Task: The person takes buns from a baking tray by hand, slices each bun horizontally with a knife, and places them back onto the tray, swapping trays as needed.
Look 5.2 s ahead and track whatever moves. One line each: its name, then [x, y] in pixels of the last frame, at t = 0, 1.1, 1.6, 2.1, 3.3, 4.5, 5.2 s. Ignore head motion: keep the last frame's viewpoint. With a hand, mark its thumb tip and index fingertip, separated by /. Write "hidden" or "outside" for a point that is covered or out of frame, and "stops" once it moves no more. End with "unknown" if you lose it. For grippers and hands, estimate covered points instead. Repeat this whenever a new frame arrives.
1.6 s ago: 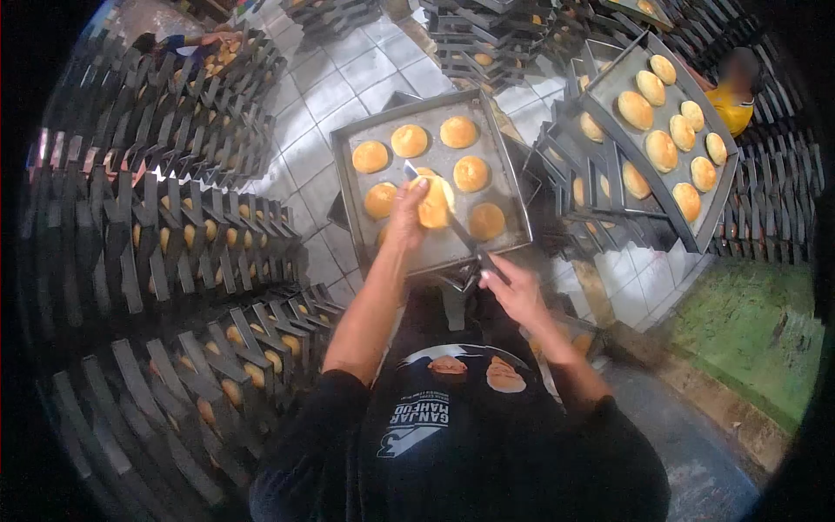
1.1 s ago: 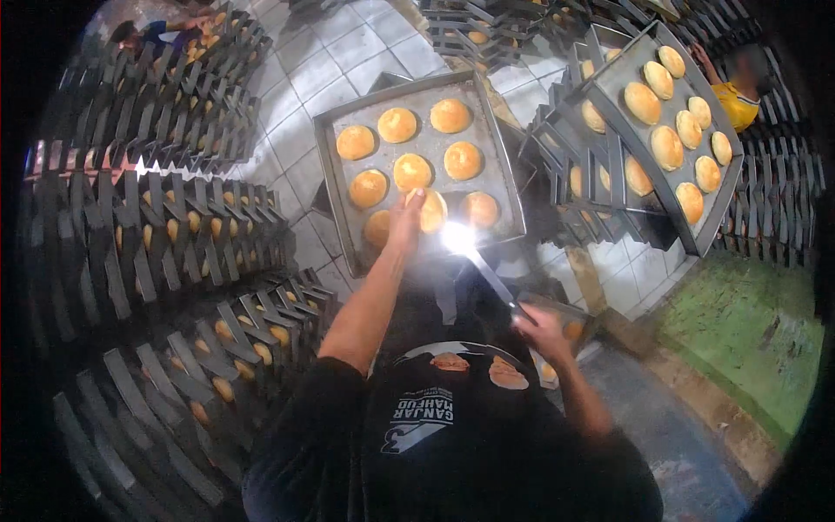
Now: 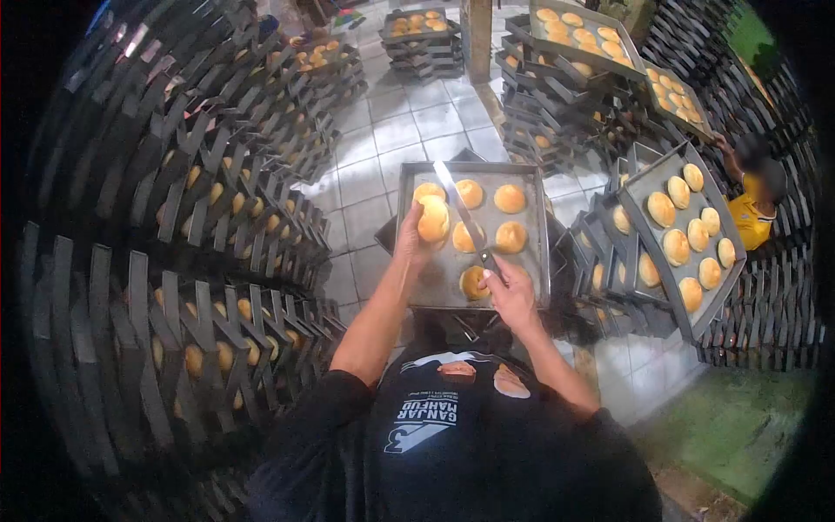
long knife with black handle: [470, 226] [485, 229] [481, 248] [474, 240] [473, 300] [483, 223] [484, 233]
round golden bun: [433, 219] [457, 219] [445, 221] [464, 240] [431, 247] [431, 278] [431, 278]
round golden bun: [430, 234] [430, 234] [430, 234] [430, 234] [430, 234] [436, 200] [447, 203]
left hand: [419, 203]/[432, 201] [455, 204]/[457, 194] [446, 203]/[451, 196] [465, 221]/[468, 217] [424, 228]/[425, 226] [415, 183]/[433, 184] [434, 188]/[445, 186]
right hand: [487, 275]/[487, 259] [503, 275]/[504, 257] [503, 301]/[506, 281] [495, 284]/[494, 269] [505, 352]/[502, 340] [497, 270]/[494, 255] [497, 283]/[496, 267]

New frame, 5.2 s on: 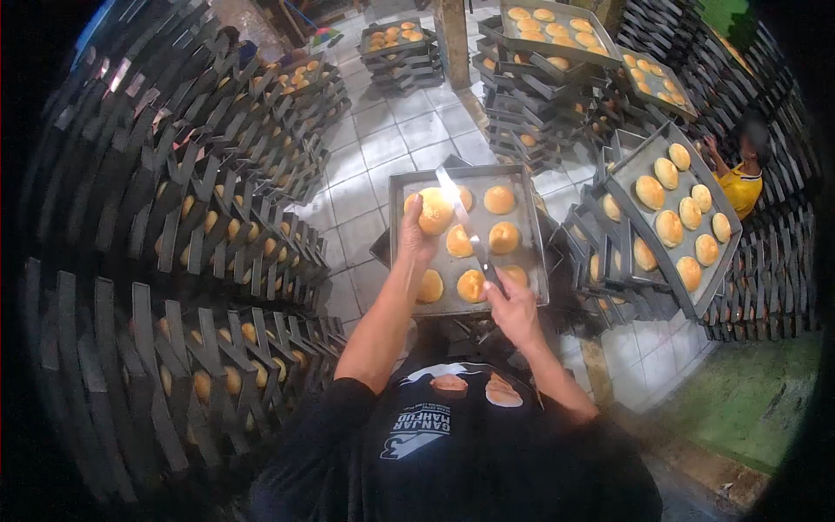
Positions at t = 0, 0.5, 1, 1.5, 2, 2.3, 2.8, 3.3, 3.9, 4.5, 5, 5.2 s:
long knife with black handle: [471, 235] [467, 238] [469, 224] [464, 238] [463, 253] [456, 253] [450, 264] [485, 294] [488, 282] [469, 204] [481, 223] [478, 211]
round golden bun: [433, 210] [436, 222] [455, 231] [440, 225] [437, 226] [437, 225] [433, 232] [423, 244] [430, 251] stops
round golden bun: [412, 204] [412, 204] [412, 204] [412, 204] [412, 204] [412, 204] [412, 204] [412, 204] [429, 199] [428, 187] [441, 192] [454, 202]
left hand: [419, 197]/[430, 193] [424, 206]/[433, 201] [447, 215]/[454, 209] [432, 208]/[438, 204] [426, 208]/[434, 205] [422, 206]/[432, 204] [412, 216]/[426, 214] [408, 224]/[412, 229] [432, 196]/[414, 201] [403, 174]/[421, 174] [413, 175]/[430, 172] [430, 182]/[446, 180]
right hand: [489, 283]/[487, 267] [486, 295]/[488, 281] [483, 269]/[483, 257] [485, 287]/[484, 272] [483, 298]/[483, 280] [475, 294]/[475, 279] [465, 297]/[464, 285] [503, 330]/[500, 325] [501, 320]/[499, 315] [491, 260]/[492, 243] [503, 281]/[504, 265] [499, 272]/[502, 256]

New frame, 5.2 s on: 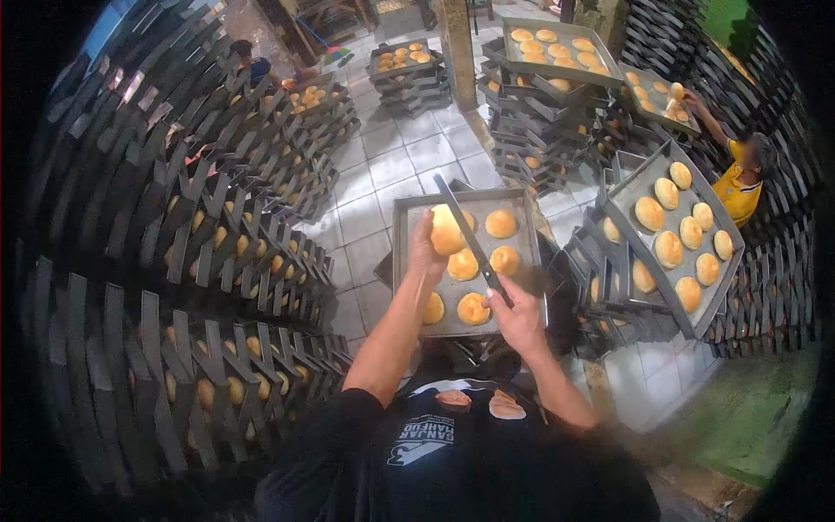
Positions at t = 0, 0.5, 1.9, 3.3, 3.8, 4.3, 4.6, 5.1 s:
long knife with black handle: [471, 239] [466, 249] [472, 264] [450, 258] [448, 274] [500, 320] [510, 302] [510, 268]
round golden bun: [447, 230] [428, 220] [441, 247] [441, 247] [435, 247] [418, 242] stops
left hand: [426, 210]/[442, 208] [404, 203]/[422, 201] [437, 229]/[445, 221] [430, 225]/[434, 225] [417, 225]/[425, 227] [443, 233]/[433, 223] [471, 270]/[463, 245] [456, 229]/[463, 229]
right hand: [491, 298]/[494, 282] [485, 311]/[491, 294] [502, 312]/[497, 299] [466, 290]/[467, 281] [455, 300]/[457, 291] [501, 344]/[503, 341] [514, 338]/[514, 333] [517, 310]/[518, 299]

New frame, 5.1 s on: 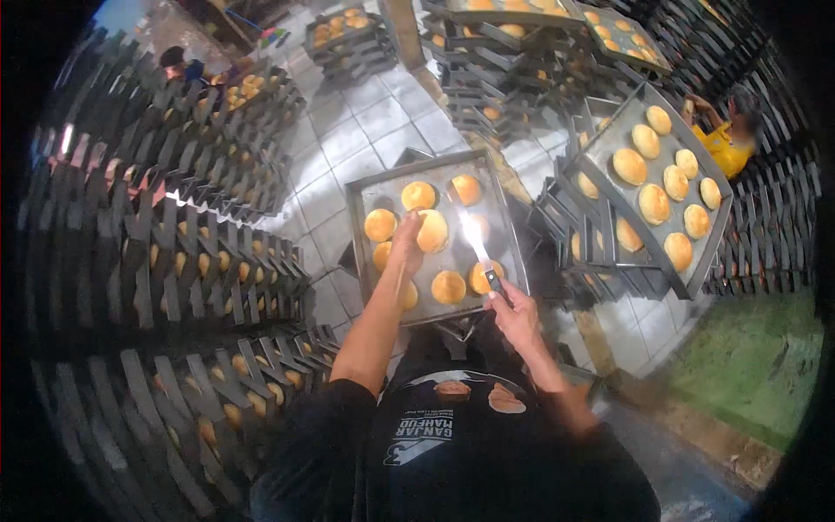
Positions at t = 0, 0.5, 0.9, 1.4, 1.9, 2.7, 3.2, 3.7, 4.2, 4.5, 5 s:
long knife with black handle: [479, 248] [451, 249] [452, 260] [449, 263] [449, 256] [448, 253] [447, 235] [447, 242] [451, 261] [440, 246] [514, 315]
round golden bun: [431, 231] [408, 215] [406, 221] [406, 223] [415, 230] [418, 234] [439, 242] [438, 236] [427, 226] [433, 234] [426, 240]
left hand: [413, 211]/[421, 208] [374, 196]/[402, 194] [373, 200]/[401, 199] [374, 201]/[398, 200] [385, 202]/[411, 201] [388, 203]/[413, 205] [418, 207]/[434, 214] [415, 202]/[429, 204] [400, 199]/[418, 199] [407, 215]/[427, 218] [461, 218]/[454, 212]
right hand: [492, 295]/[493, 280] [483, 309]/[487, 286] [481, 325]/[484, 301] [480, 325]/[484, 305] [475, 319]/[482, 295] [474, 313]/[479, 291] [472, 289]/[473, 267] [469, 283]/[468, 265] [470, 298]/[473, 282] [455, 282]/[457, 269] [523, 352]/[526, 342]

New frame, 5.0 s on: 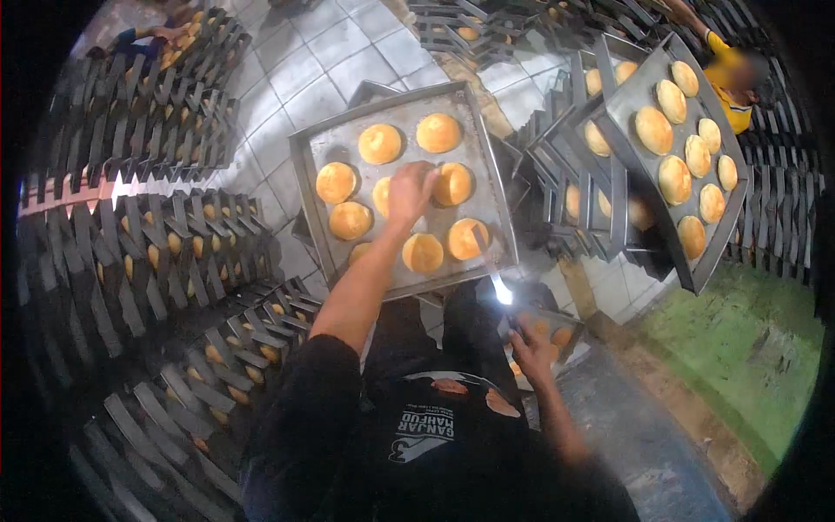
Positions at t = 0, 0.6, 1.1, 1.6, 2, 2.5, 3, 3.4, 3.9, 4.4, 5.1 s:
long knife with black handle: [501, 288] [516, 234] [475, 237] [477, 256] [475, 252] [478, 256] [477, 239] [476, 244] [471, 230] [472, 223] [519, 286]
round golden bun: [450, 184] [457, 185] [409, 184] [411, 196] [414, 203] [431, 218] [456, 236] [456, 229] [449, 206] [458, 196] [455, 198]
left hand: [435, 174]/[426, 165] [464, 180]/[452, 162] [360, 154]/[394, 144] [367, 163]/[399, 155] [376, 170]/[409, 163] [406, 181]/[425, 176] [452, 201]/[459, 190] [459, 192]/[461, 190] [430, 185]/[429, 162] [441, 172]/[447, 167] [440, 155]/[437, 160]
right hand: [511, 334]/[514, 320] [524, 301]/[523, 283] [505, 323]/[509, 289] [503, 338]/[511, 305] [507, 336]/[513, 304] [506, 337]/[512, 306] [503, 313]/[508, 278] [500, 305]/[503, 275] [491, 284]/[485, 259] [489, 279]/[488, 259] [532, 333]/[529, 324]

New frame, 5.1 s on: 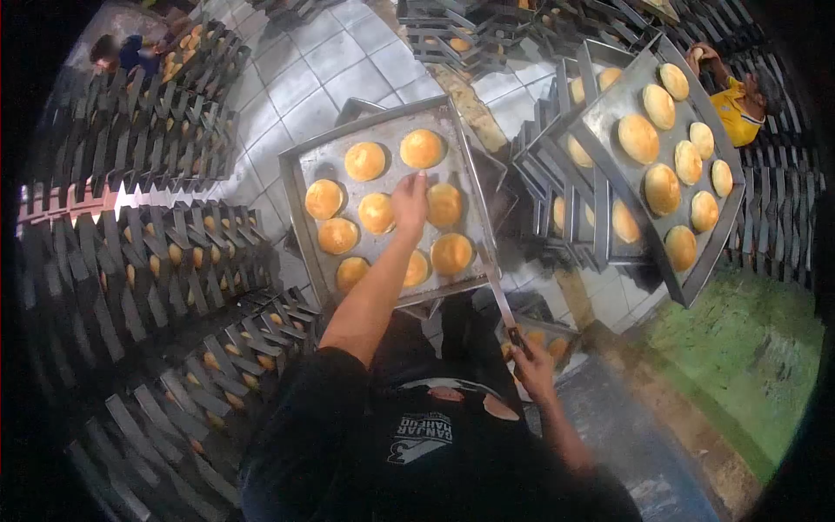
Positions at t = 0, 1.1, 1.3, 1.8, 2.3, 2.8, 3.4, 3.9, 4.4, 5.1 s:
long knife with black handle: [501, 300] [424, 212] [423, 231] [440, 221] [455, 251] [452, 245] [452, 241] [448, 249] [474, 267] [475, 267]
round golden bun: [421, 149] [375, 165] [372, 167] [399, 181] [397, 192] [422, 214] [435, 212] [428, 196] [424, 163] [417, 158]
left hand: [420, 172]/[419, 176] [331, 155]/[362, 141] [328, 153]/[356, 140] [361, 166]/[387, 156] [376, 167]/[393, 159] [414, 194]/[425, 180] [429, 190]/[434, 182] [409, 170]/[418, 171] [398, 143]/[413, 144] [391, 171]/[364, 160]
right hand: [514, 347]/[511, 338] [456, 298]/[461, 266] [450, 317]/[458, 281] [470, 308]/[476, 277] [482, 325]/[486, 293] [477, 322]/[480, 292] [475, 302]/[477, 274] [467, 303]/[470, 277] [489, 328]/[491, 309] [485, 317]/[485, 303]

